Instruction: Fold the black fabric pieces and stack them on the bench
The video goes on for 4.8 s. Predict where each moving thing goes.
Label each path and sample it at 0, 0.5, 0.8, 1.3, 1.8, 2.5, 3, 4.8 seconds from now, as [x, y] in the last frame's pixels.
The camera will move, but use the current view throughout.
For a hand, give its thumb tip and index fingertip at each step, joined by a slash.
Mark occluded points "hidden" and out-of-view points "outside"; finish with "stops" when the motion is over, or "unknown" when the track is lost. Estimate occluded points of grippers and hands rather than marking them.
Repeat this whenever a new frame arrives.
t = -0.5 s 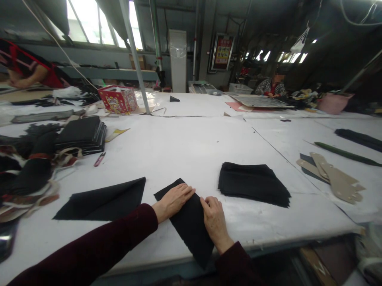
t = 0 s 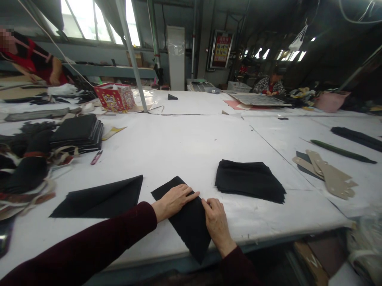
black fabric piece: [187, 218] [188, 218] [188, 219] [187, 217] [186, 216] [193, 211] hidden [242, 178]
left hand: [187, 200]/[199, 194] [192, 203]/[204, 198] [195, 206]/[207, 201] [199, 210]/[209, 204] [201, 213]/[214, 207] [192, 199]/[191, 201] unknown
right hand: [206, 206]/[201, 200] [211, 210]/[205, 205] [213, 213]/[207, 207] [216, 217]/[210, 211] [226, 224]/[217, 210] [205, 213]/[205, 205] [245, 214]/[239, 209] [285, 192]/[270, 180]

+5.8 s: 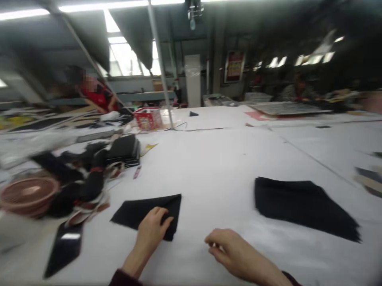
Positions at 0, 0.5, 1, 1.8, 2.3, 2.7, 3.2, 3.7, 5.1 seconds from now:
black fabric piece: [149, 215] [145, 217] [144, 211] [142, 212] [139, 209] [156, 197] [228, 246] [227, 245] [216, 231]
left hand: [174, 216]/[172, 212] [161, 204]/[166, 194] [166, 204]/[166, 203] [163, 204]/[166, 204] unknown
right hand: [210, 249]/[204, 250] [193, 228]/[189, 230] [173, 218]/[169, 221] [175, 209]/[168, 210] [173, 214]/[172, 212] [165, 227]/[173, 207] [254, 251]/[245, 245] [240, 217]/[240, 221] [216, 210]/[211, 204]

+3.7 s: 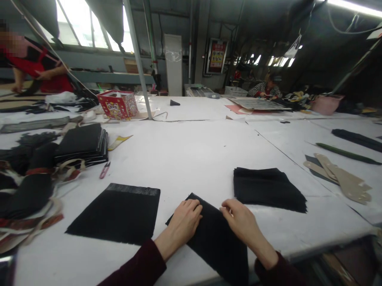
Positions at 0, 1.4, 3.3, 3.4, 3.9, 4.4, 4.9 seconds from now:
black fabric piece: [214, 238] [202, 229] [198, 208] [199, 223] [205, 233] stops
left hand: [200, 216]/[203, 212] [191, 204]/[198, 194] [187, 197]/[196, 193] [189, 197]/[199, 192] [191, 201]/[202, 192] [195, 204]/[206, 196] [201, 209]/[213, 201]
right hand: [224, 208]/[225, 211] [202, 203]/[196, 197] [202, 199]/[200, 199] [205, 199]/[202, 200] [208, 201]/[203, 198] [214, 207]/[208, 203] [220, 213]/[214, 209]

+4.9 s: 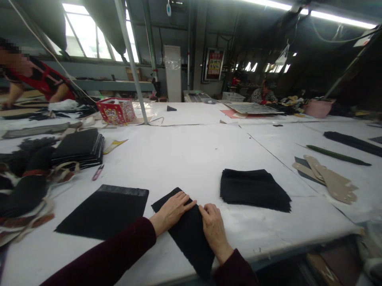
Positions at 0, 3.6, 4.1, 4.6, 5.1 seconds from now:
black fabric piece: [188, 230] [254, 224] [251, 191] [242, 186] [230, 179]
left hand: [186, 208]/[198, 201] [230, 203]/[226, 204] [237, 176]/[237, 175] [218, 186]/[215, 177] [132, 209]/[133, 211]
right hand: [203, 212]/[198, 208] [271, 214]/[261, 209] [255, 172]/[253, 166] unknown

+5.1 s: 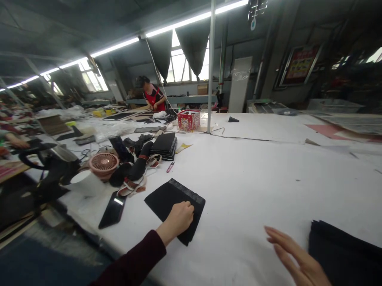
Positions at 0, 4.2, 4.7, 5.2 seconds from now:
black fabric piece: [175, 207] outside outside [257, 281]
left hand: [191, 213]/[191, 216] [245, 268]/[257, 263] [245, 257]/[253, 254] [243, 249]/[249, 248]

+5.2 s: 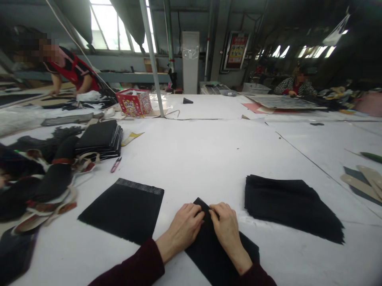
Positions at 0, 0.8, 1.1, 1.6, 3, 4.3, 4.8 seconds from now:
left hand: [202, 221]/[206, 217] [198, 214]/[205, 204] [197, 214]/[204, 204] [198, 214]/[203, 204] [201, 213]/[210, 204] [214, 225]/[227, 218] [221, 233]/[235, 226]
right hand: [213, 210]/[209, 209] [212, 216]/[204, 207] [211, 216]/[204, 208] [211, 216]/[204, 209] [221, 217]/[213, 210] [239, 233]/[230, 226] [246, 240]/[236, 232]

